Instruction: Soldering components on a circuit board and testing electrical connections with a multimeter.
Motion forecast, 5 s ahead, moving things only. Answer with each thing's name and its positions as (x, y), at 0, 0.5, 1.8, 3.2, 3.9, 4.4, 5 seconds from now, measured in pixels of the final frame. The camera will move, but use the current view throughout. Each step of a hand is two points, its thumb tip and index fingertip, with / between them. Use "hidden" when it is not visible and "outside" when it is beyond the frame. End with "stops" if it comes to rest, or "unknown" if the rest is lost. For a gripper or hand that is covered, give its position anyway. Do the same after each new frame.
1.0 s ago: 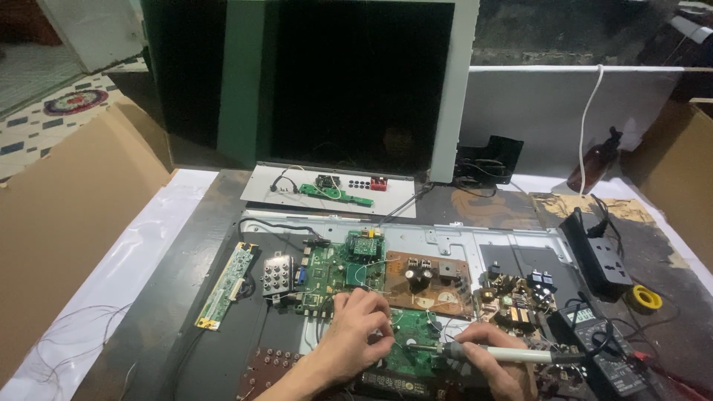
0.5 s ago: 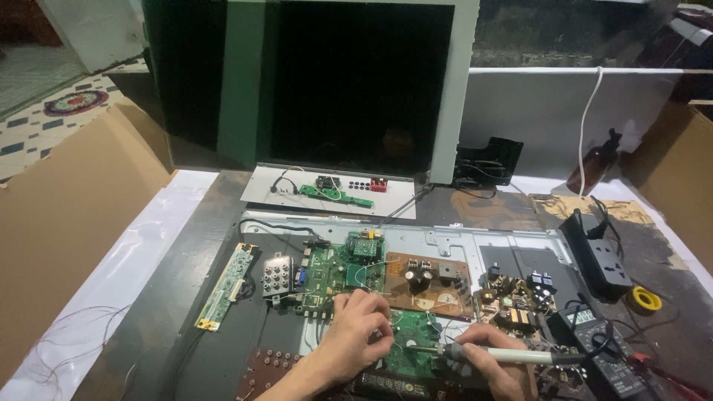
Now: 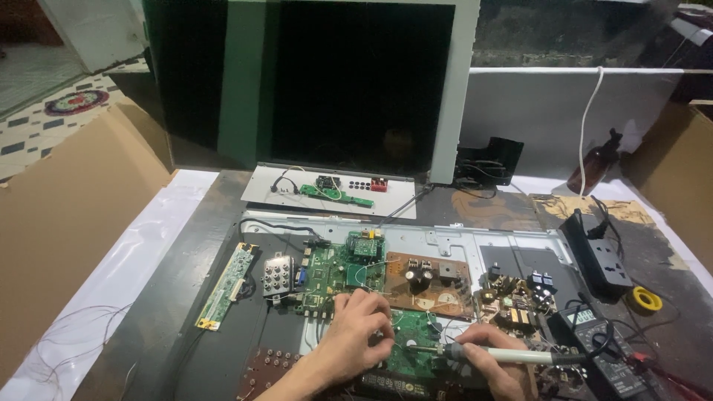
left hand: (393, 341)/(388, 340) (394, 340)/(387, 343) (393, 341)/(387, 342) (393, 340)/(387, 341) (392, 340)/(387, 341) (391, 332)/(389, 324) (389, 328)/(385, 327)
right hand: (468, 345)/(458, 347) (468, 345)/(457, 347) (469, 345)/(458, 346) (467, 345)/(457, 348) (474, 342)/(461, 345) (463, 340)/(456, 329) (457, 341)/(454, 329)

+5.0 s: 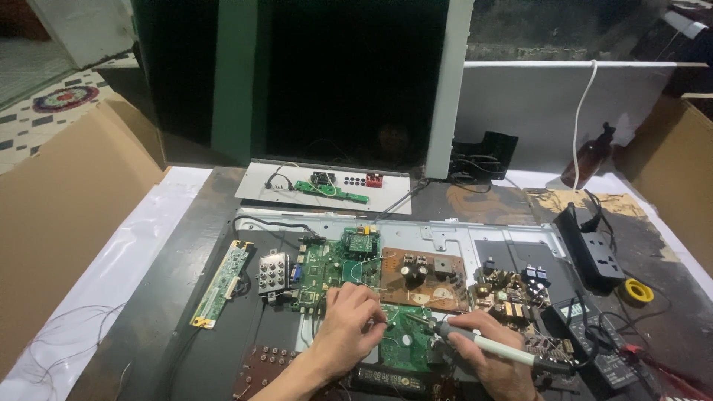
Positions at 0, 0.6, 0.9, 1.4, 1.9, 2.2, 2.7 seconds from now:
soldering iron with white and grey handle: (476, 341) (476, 340) (488, 331) (499, 356) (487, 365) (489, 367) (486, 373)
left hand: (384, 323)/(381, 323) (384, 322)/(379, 324) (383, 323)/(379, 324) (383, 324)/(378, 326) (388, 333)/(385, 329) (385, 341)/(380, 342) (386, 381)/(384, 374)
right hand: (452, 335)/(449, 324) (452, 335)/(449, 323) (465, 329)/(470, 321) (495, 348)/(483, 346) (481, 358)/(472, 353) (481, 358)/(473, 356) (479, 365)/(472, 363)

